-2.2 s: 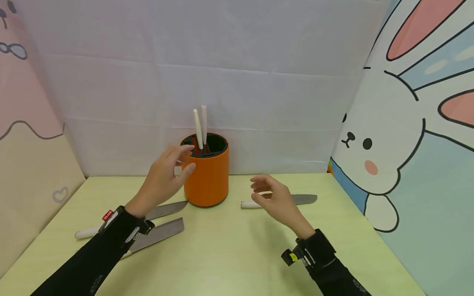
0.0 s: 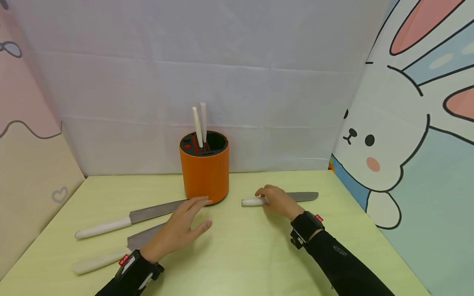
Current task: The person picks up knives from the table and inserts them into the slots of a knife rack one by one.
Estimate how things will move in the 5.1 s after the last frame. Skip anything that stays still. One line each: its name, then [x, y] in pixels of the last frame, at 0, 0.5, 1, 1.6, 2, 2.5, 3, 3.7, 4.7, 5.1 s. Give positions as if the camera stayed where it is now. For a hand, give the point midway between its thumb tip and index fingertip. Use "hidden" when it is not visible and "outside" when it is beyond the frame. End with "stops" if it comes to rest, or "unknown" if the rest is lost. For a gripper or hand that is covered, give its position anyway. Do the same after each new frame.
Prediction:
white-handled kitchen knife: [280, 199] [280, 199] [280, 200] [278, 195] [275, 190] [268, 182] [258, 182] [242, 182] [240, 188] [240, 187]
left hand: [211, 212] [211, 212] [210, 211] [207, 210] [207, 209] [208, 209] [207, 207] [207, 206] [209, 205] [218, 181]
right hand: [259, 200] [260, 201] [260, 202] [260, 195] [259, 188] [257, 178] [251, 171] [242, 168] [241, 171] [239, 172]

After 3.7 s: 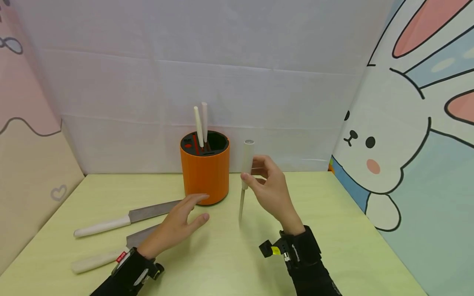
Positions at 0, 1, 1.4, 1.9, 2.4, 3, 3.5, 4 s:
white-handled kitchen knife: [244, 183] [242, 189] [241, 188] [240, 189] [240, 190] [241, 189] [242, 180] [235, 147]
left hand: [208, 206] [210, 205] [219, 182] [237, 155] [247, 154] [247, 154] [247, 144] [240, 104]

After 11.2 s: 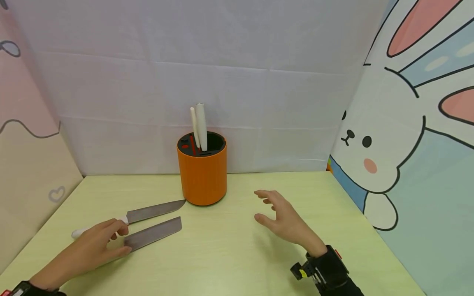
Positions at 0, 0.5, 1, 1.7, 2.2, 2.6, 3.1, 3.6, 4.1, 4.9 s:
cream-handled rectangular cleaver: [130, 243] [130, 243] [129, 243] [138, 243] [155, 241] [171, 240] [192, 237] [211, 234] [217, 235] [219, 235]
left hand: [129, 242] [118, 254] [116, 256] [125, 257] [143, 253] [159, 251] [180, 246] [199, 242] [206, 242] [208, 243]
right hand: [254, 204] [246, 213] stops

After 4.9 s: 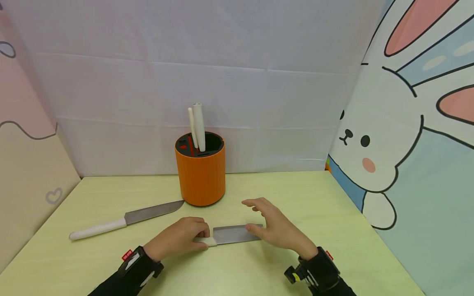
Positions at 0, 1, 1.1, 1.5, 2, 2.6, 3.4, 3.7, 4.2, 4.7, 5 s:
cream-handled rectangular cleaver: [218, 236] [216, 236] [216, 236] [216, 236] [216, 236] [216, 236] [224, 224] [227, 219] [230, 204] [231, 201] [230, 196]
left hand: [206, 244] [195, 213] [194, 210] [190, 203] [189, 201] [187, 199] [186, 197] [187, 198] [187, 198] [189, 200] [192, 202]
right hand: [244, 215] [225, 218] [221, 221] [202, 232] [199, 240] [197, 242] [206, 224] [209, 215] [217, 197] [220, 189] [225, 185]

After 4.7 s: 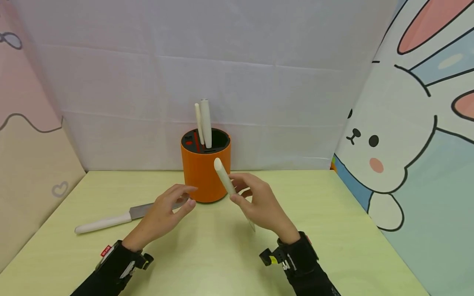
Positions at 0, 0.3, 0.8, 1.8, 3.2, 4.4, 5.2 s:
cream-handled rectangular cleaver: [238, 200] [238, 195] [238, 190] [232, 194] [233, 194] [220, 158] [203, 100]
left hand: [195, 197] [198, 199] [201, 203] [205, 204] [236, 159] [220, 124] [202, 61]
right hand: [227, 187] [232, 183] [236, 179] [233, 180] [233, 181] [235, 180] [235, 177]

